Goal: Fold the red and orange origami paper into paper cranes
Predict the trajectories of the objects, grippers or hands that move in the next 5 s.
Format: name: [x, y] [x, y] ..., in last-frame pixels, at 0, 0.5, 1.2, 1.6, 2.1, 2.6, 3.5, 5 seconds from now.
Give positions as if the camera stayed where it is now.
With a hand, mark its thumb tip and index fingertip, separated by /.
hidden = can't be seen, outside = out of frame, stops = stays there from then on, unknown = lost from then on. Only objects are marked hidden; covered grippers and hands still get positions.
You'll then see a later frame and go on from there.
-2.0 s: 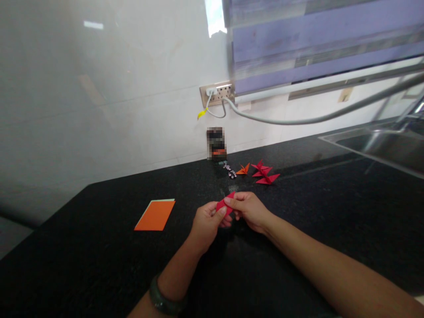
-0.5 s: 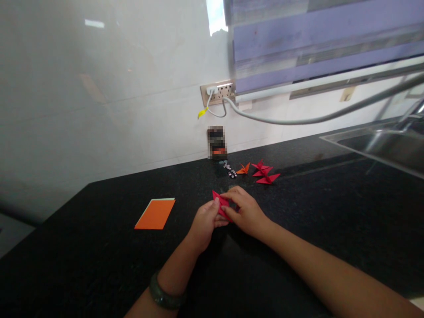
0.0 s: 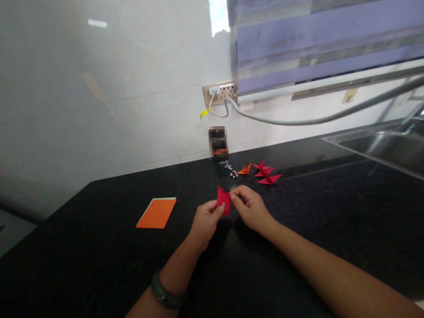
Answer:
partly folded red origami paper: [224, 201] [222, 199] [225, 199] [227, 200] [227, 199] [221, 198] [220, 198] [230, 209]
left hand: [226, 205]/[229, 205] [221, 198]/[227, 200] [225, 201]/[229, 203] [234, 208]/[232, 198] [231, 207]/[230, 198] [227, 207]/[226, 200] [213, 197]/[222, 201] [226, 201]/[233, 206]
right hand: [233, 196]/[229, 199] [234, 194]/[231, 198] [232, 198]/[226, 192] [233, 197]/[229, 197] [231, 198]/[228, 197] [229, 207]/[223, 204] [227, 210]/[216, 203] [229, 200]/[228, 192]

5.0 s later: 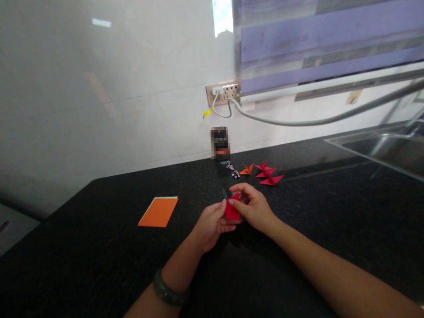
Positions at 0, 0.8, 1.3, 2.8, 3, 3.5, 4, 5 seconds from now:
partly folded red origami paper: [233, 208] [225, 205] [230, 208] [223, 204] stops
left hand: [228, 201]/[235, 206] [222, 197]/[228, 202] [229, 202]/[231, 204] [222, 200]/[224, 202] [227, 205]/[227, 203] [222, 202]/[223, 203] [225, 204]/[225, 204] [229, 204]/[228, 206]
right hand: [231, 200]/[230, 191] [224, 217]/[222, 193] [231, 198]/[232, 210] [228, 204]/[233, 211] [230, 203]/[234, 211] [228, 210]/[227, 207] [225, 200]/[229, 206] [234, 205]/[231, 210]

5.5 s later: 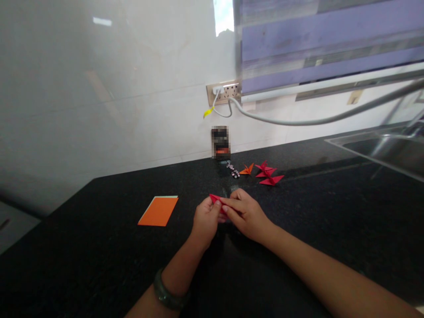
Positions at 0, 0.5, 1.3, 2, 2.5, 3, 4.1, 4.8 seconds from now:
partly folded red origami paper: [219, 203] [217, 202] [231, 203] stops
right hand: [227, 207]/[217, 203] [225, 207]/[227, 196] [235, 201]/[231, 201] [235, 202]/[231, 201] [230, 202]/[227, 196] [233, 198]/[230, 200] [233, 197]/[230, 202] [226, 201]/[229, 204]

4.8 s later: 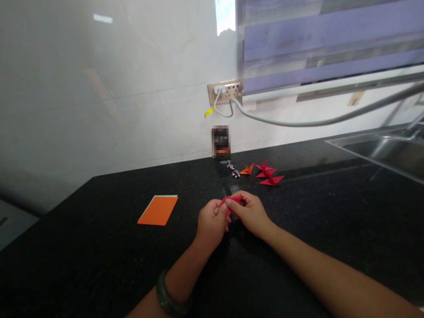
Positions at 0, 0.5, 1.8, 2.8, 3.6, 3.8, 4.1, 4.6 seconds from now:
left hand: [228, 202]/[229, 210] [227, 202]/[228, 208] [232, 205]/[232, 206] [235, 208]/[235, 213] [234, 208]/[235, 212] [233, 209]/[235, 214] [234, 208]/[237, 215] [234, 206]/[235, 211]
right hand: [226, 201]/[229, 204] [235, 189]/[233, 204] [229, 198]/[232, 203] [232, 195]/[234, 201] [229, 199]/[233, 202] [226, 204]/[230, 205] [232, 191]/[232, 206] [228, 201]/[228, 205]

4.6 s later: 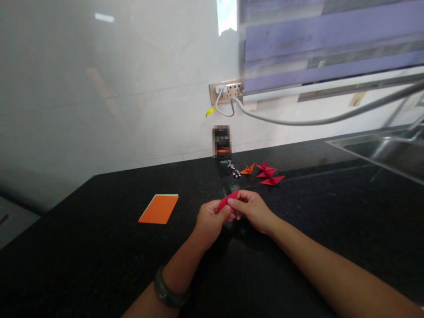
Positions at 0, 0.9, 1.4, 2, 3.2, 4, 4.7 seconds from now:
partly folded red origami paper: [228, 201] [227, 211] [221, 203] [223, 204] [223, 203] [225, 206] [221, 210]
left hand: [234, 205]/[235, 210] [229, 203]/[229, 209] [225, 199]/[225, 201] [224, 204]/[225, 204] [226, 203]/[227, 205] [225, 202]/[226, 211] [225, 200]/[224, 206]
right hand: [229, 199]/[229, 204] [228, 205]/[230, 208] [227, 203]/[229, 205] [231, 203]/[231, 206] [230, 199]/[231, 204] [229, 203]/[229, 208] [228, 208]/[229, 214]

